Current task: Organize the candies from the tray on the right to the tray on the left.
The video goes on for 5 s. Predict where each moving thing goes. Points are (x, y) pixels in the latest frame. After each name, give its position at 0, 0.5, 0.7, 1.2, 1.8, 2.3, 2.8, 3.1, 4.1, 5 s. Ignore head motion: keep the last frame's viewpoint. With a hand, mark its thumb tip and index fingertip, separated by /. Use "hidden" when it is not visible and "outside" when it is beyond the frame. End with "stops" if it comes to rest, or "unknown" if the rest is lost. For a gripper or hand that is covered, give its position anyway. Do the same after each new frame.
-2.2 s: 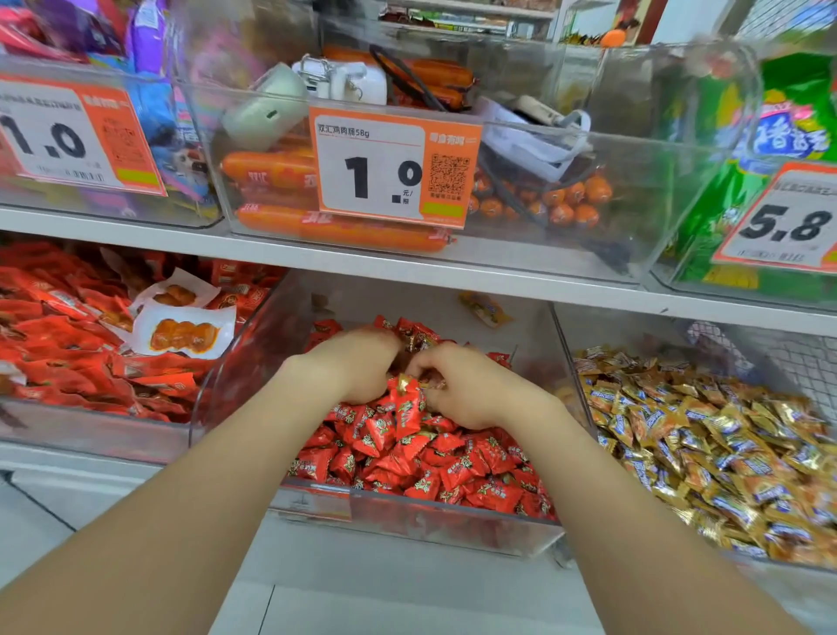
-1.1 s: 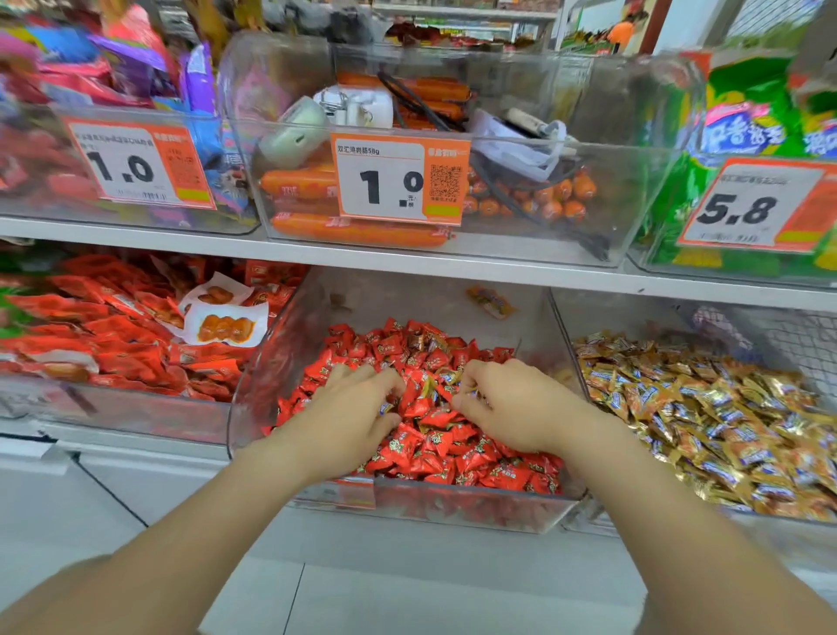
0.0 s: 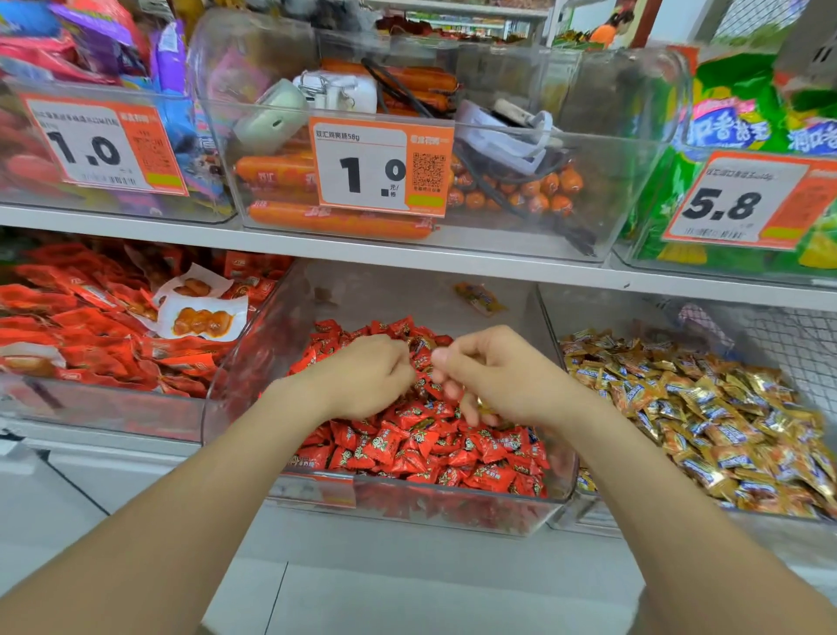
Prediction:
small bunch of gold-wrapped candies: (481, 402) (461, 399) (453, 397) (437, 395) (436, 393) (458, 372) (486, 347) hidden hidden hidden
left hand: (411, 367)/(392, 388) (414, 406)/(432, 418) (395, 402)/(367, 408) (413, 417)/(402, 414) (378, 346)/(377, 361) (388, 356)/(410, 361) (455, 423)/(437, 420) (436, 369)/(430, 370) (587, 369)/(578, 399) (550, 461)/(537, 422)
right hand: (435, 356)/(446, 387) (472, 391)/(455, 388) (435, 414)/(418, 399) (431, 402)/(469, 411) (442, 414)/(456, 414) (447, 347)/(455, 368) (480, 328)/(479, 366) (467, 324)/(486, 367) (630, 387)/(617, 372) (634, 363)/(608, 362)

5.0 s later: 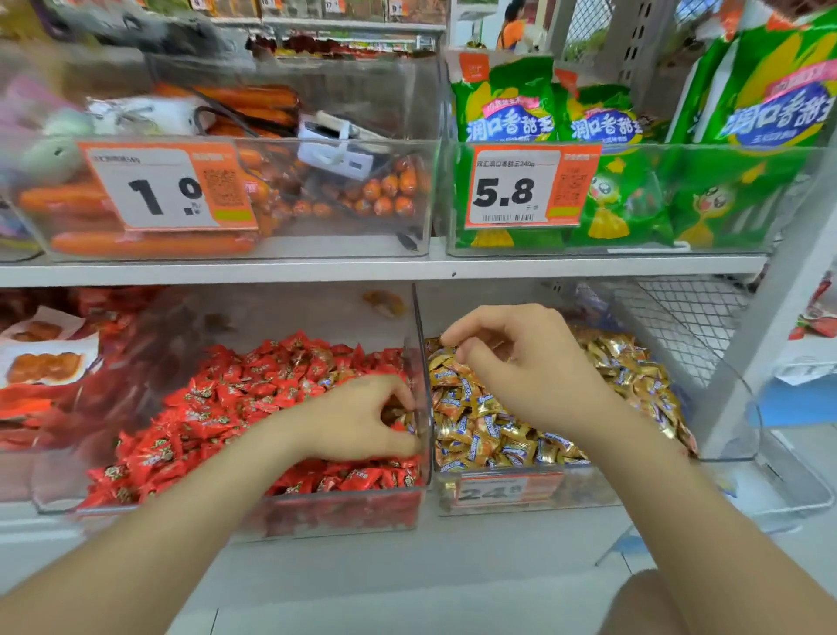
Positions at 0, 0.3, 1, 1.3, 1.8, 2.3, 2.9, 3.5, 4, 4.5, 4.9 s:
handful of red-wrapped candies: hidden hidden (296, 420) (299, 415) (237, 378) hidden hidden hidden hidden hidden hidden
handful of gold-wrapped candies: hidden hidden hidden hidden hidden (276, 410) (282, 401) (318, 358) hidden hidden hidden
left hand: (417, 451)/(413, 415) (397, 464)/(392, 432) (298, 497)/(262, 426) (271, 506)/(256, 411) (247, 458)/(230, 335) (244, 411)/(204, 427) (239, 412)/(252, 402) (282, 385)/(274, 401) (366, 457)/(356, 455) (250, 336)/(263, 346) (287, 399)/(265, 375)
right hand: (471, 345)/(446, 348) (413, 344)/(389, 349) (361, 488)/(371, 429) (339, 490)/(363, 405) (242, 429)/(251, 355) (275, 428)/(252, 378) (275, 411)/(273, 387) (315, 345)/(310, 347) (385, 352)/(365, 378) (331, 375)/(327, 370) (290, 398)/(281, 366)

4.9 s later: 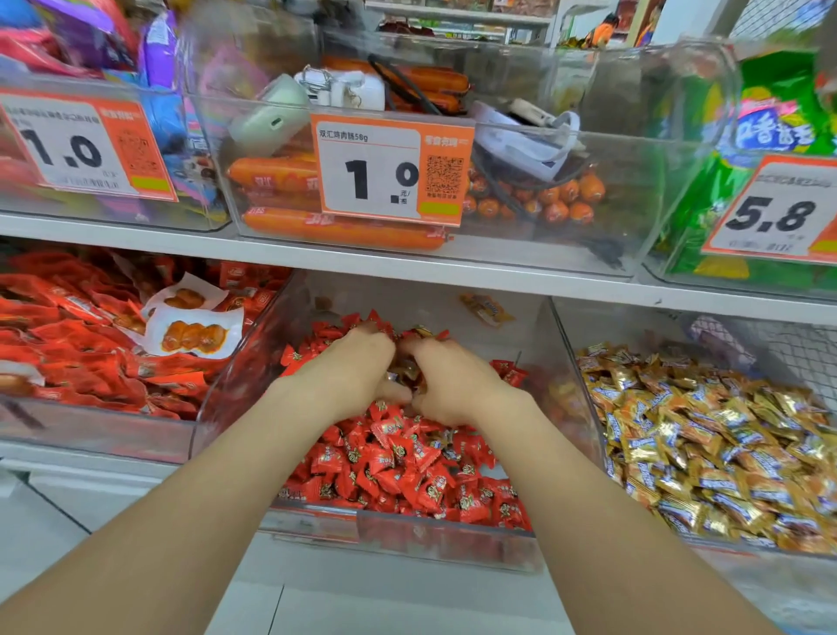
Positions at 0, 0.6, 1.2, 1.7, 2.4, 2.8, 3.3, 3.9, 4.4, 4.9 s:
handful of gold-wrapped candies: hidden (427, 369) hidden hidden (416, 352) (435, 378) (456, 407) (479, 375) (513, 366) (459, 399)
handful of gold-wrapped candies: hidden hidden (372, 393) (371, 388) (369, 380) (388, 381) (398, 407) hidden hidden (413, 382)
left hand: (405, 401)/(382, 371) (375, 325)/(362, 366) (380, 415)/(375, 386) (379, 363)/(384, 359) (382, 352)/(355, 372) (400, 357)/(383, 368) (393, 415)/(385, 408) (461, 455)/(437, 414) (449, 433)/(439, 419) (414, 371)/(396, 379)
right hand: (408, 401)/(401, 365) (420, 363)/(414, 364) (409, 395)/(416, 384) (429, 339)/(437, 363) (410, 333)/(432, 360) (464, 363)/(469, 371) (457, 424)/(465, 396) (467, 378)/(513, 383) (499, 375)/(528, 384) (451, 407)/(482, 415)

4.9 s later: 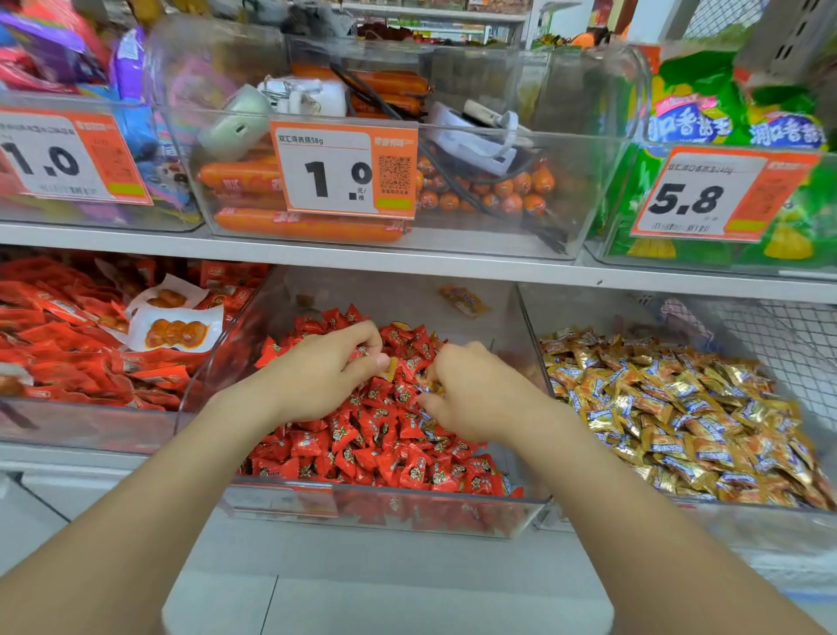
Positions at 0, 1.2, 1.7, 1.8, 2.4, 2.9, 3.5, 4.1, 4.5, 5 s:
handful of gold-wrapped candies: (430, 382) (460, 367) hidden hidden hidden hidden hidden hidden hidden hidden
handful of gold-wrapped candies: (386, 368) (399, 361) (544, 367) (616, 367) hidden hidden hidden hidden hidden hidden
left hand: (386, 358)/(369, 366) (435, 358)/(437, 369) (576, 366)/(571, 371) (635, 366)/(630, 367) (593, 363)/(593, 347) (493, 486)/(490, 470) (444, 484)/(446, 445) (437, 452)/(429, 439) (443, 400)/(405, 427) (441, 483)/(429, 484)
right hand: (423, 391)/(451, 396) (436, 354)/(439, 370) (603, 363)/(617, 342) (610, 376)/(620, 349) (650, 351)/(619, 342) (521, 356)/(496, 362) (495, 448)/(494, 446) (476, 412)/(477, 408) (453, 429)/(453, 409) (452, 380)/(467, 377)

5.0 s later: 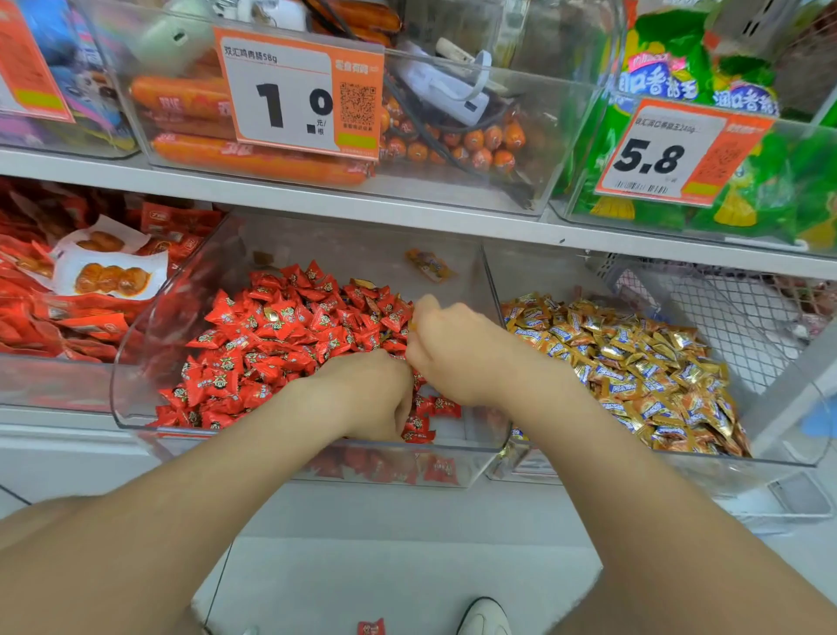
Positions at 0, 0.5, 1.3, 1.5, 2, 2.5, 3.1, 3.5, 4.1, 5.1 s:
small bunch of gold-wrapped candies: hidden hidden hidden (414, 371) (408, 374) (382, 403) (506, 302) (523, 307) (544, 302) (544, 312)
left hand: (401, 438)/(389, 438) (382, 408)/(388, 418) (370, 342)/(374, 359) (337, 344)/(365, 365) (339, 420)/(349, 390) (312, 396)/(333, 368) (401, 313)/(419, 312) (385, 355)/(409, 381) (418, 340)/(401, 342) (391, 351)/(410, 348)
right hand: (415, 337)/(430, 335) (448, 403)/(443, 415) (398, 422)/(434, 418) (386, 390)/(395, 381) (411, 387)/(401, 403) (381, 419)/(382, 401) (478, 284)/(516, 331) (495, 290)/(536, 340) (516, 282)/(519, 305) (512, 295)/(523, 335)

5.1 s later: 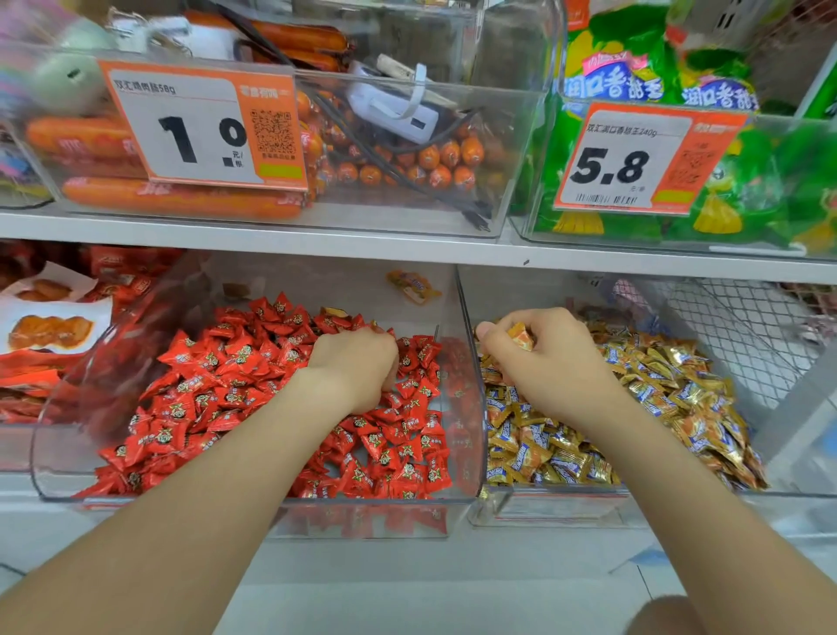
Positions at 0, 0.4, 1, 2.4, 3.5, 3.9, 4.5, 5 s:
small bunch of gold-wrapped candies: (519, 336) (521, 337) (562, 324) hidden hidden hidden hidden hidden
gold-wrapped candy: hidden hidden hidden hidden (250, 391) (237, 379) (216, 362) (227, 411)
gold-wrapped candy: hidden hidden hidden hidden (300, 397) (300, 397) (302, 371) hidden
left hand: (365, 383)/(386, 378) (378, 393)/(384, 371) (428, 349)/(416, 375) (321, 394)/(325, 360) (242, 421)/(284, 384) (269, 449)/(267, 407) (245, 367)/(240, 360) (253, 435)/(235, 418)
right hand: (483, 320)/(498, 363) (481, 322)/(496, 364) (527, 303)/(523, 324) (350, 372)/(363, 325) (357, 432)/(296, 378) (334, 411)/(288, 377) (289, 379)/(290, 374) (328, 353)/(305, 368)

